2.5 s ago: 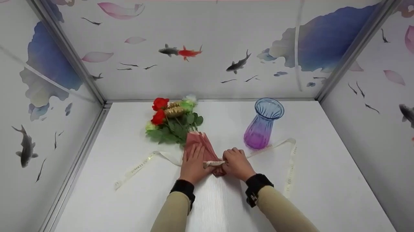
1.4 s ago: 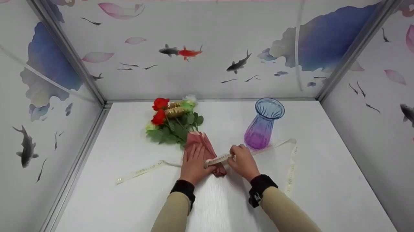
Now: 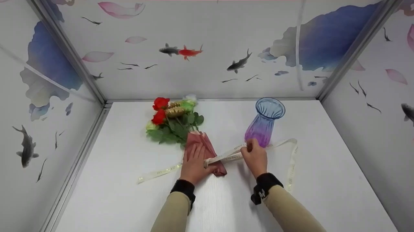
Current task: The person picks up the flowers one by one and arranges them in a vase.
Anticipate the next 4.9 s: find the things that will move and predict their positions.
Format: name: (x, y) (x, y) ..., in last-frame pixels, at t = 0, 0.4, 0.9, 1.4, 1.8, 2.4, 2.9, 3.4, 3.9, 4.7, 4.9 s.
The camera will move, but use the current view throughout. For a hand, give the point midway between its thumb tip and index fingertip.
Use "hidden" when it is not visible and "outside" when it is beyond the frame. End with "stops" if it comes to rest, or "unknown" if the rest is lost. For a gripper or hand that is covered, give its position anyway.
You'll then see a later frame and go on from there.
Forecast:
cream printed ribbon: (235, 153) (237, 153) (241, 154) (250, 154) (254, 155) (259, 156) (262, 154) (263, 156) (261, 158) (264, 155) (264, 155)
right hand: (249, 147) (252, 146) (256, 148) (270, 148) (278, 150) (289, 152) (298, 153) (301, 146) (279, 145) (234, 161) (233, 164)

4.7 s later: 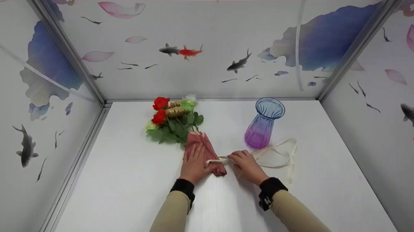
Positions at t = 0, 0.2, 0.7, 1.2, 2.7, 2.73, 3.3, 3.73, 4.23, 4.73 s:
left hand: (213, 156) (213, 156) (212, 156) (210, 156) (207, 157) (207, 157) (207, 157) (205, 153) (194, 147) (188, 161)
right hand: (234, 161) (232, 163) (233, 165) (232, 173) (247, 161) (246, 161) (220, 167) (217, 167) (217, 163) unknown

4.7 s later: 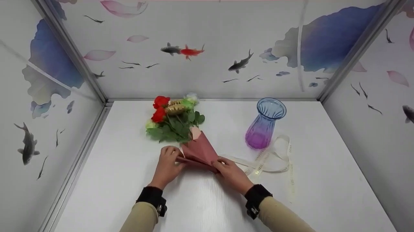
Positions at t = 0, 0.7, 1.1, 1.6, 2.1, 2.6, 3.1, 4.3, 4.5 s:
pink wrapping paper: (201, 153) (201, 154) (200, 155) (200, 155) (200, 156) (201, 157) (208, 152) (214, 151) (214, 151)
left hand: (188, 161) (193, 173) (194, 179) (191, 180) (187, 181) (188, 181) (193, 174) (193, 166) (190, 158)

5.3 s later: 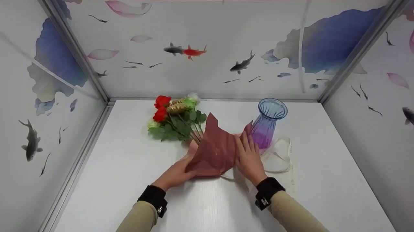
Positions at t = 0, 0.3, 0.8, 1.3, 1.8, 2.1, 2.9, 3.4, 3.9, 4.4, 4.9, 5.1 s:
pink wrapping paper: (217, 153) (215, 154) (210, 158) (208, 157) (202, 151) (198, 151) (195, 158) (195, 160) (196, 162) (201, 164) stops
left hand: (201, 161) (203, 164) (206, 170) (201, 172) (187, 171) (182, 175) (178, 183) (185, 186) (188, 180) (187, 181) (183, 178) (183, 176)
right hand: (238, 146) (224, 144) (217, 149) (225, 149) (224, 156) (222, 164) (225, 177) (233, 181) (236, 184) (242, 188) (236, 185) (236, 185)

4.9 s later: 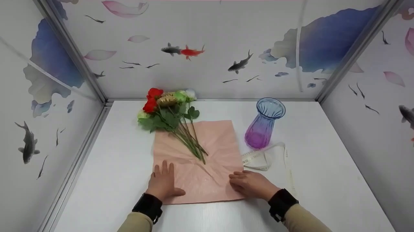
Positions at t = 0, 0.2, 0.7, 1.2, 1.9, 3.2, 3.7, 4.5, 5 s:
blue and purple glass vase: (263, 125) (263, 125) (263, 125) (263, 125) (263, 125) (263, 124) (262, 124) (261, 130) (259, 133)
right hand: (235, 184) (235, 184) (234, 186) (234, 185) (245, 165) (268, 122) (264, 122) (262, 129) (260, 133)

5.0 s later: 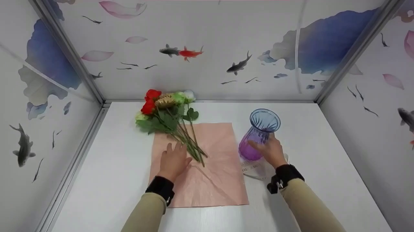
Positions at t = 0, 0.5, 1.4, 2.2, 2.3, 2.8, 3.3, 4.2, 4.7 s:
white flower with green stem: (191, 121) (191, 121) (191, 121) (191, 122) (191, 122) (206, 122) (217, 128) (199, 109) (166, 107)
left hand: (192, 152) (207, 148) (206, 151) (202, 149) (202, 147) (198, 140) (201, 146) (195, 140) (191, 130)

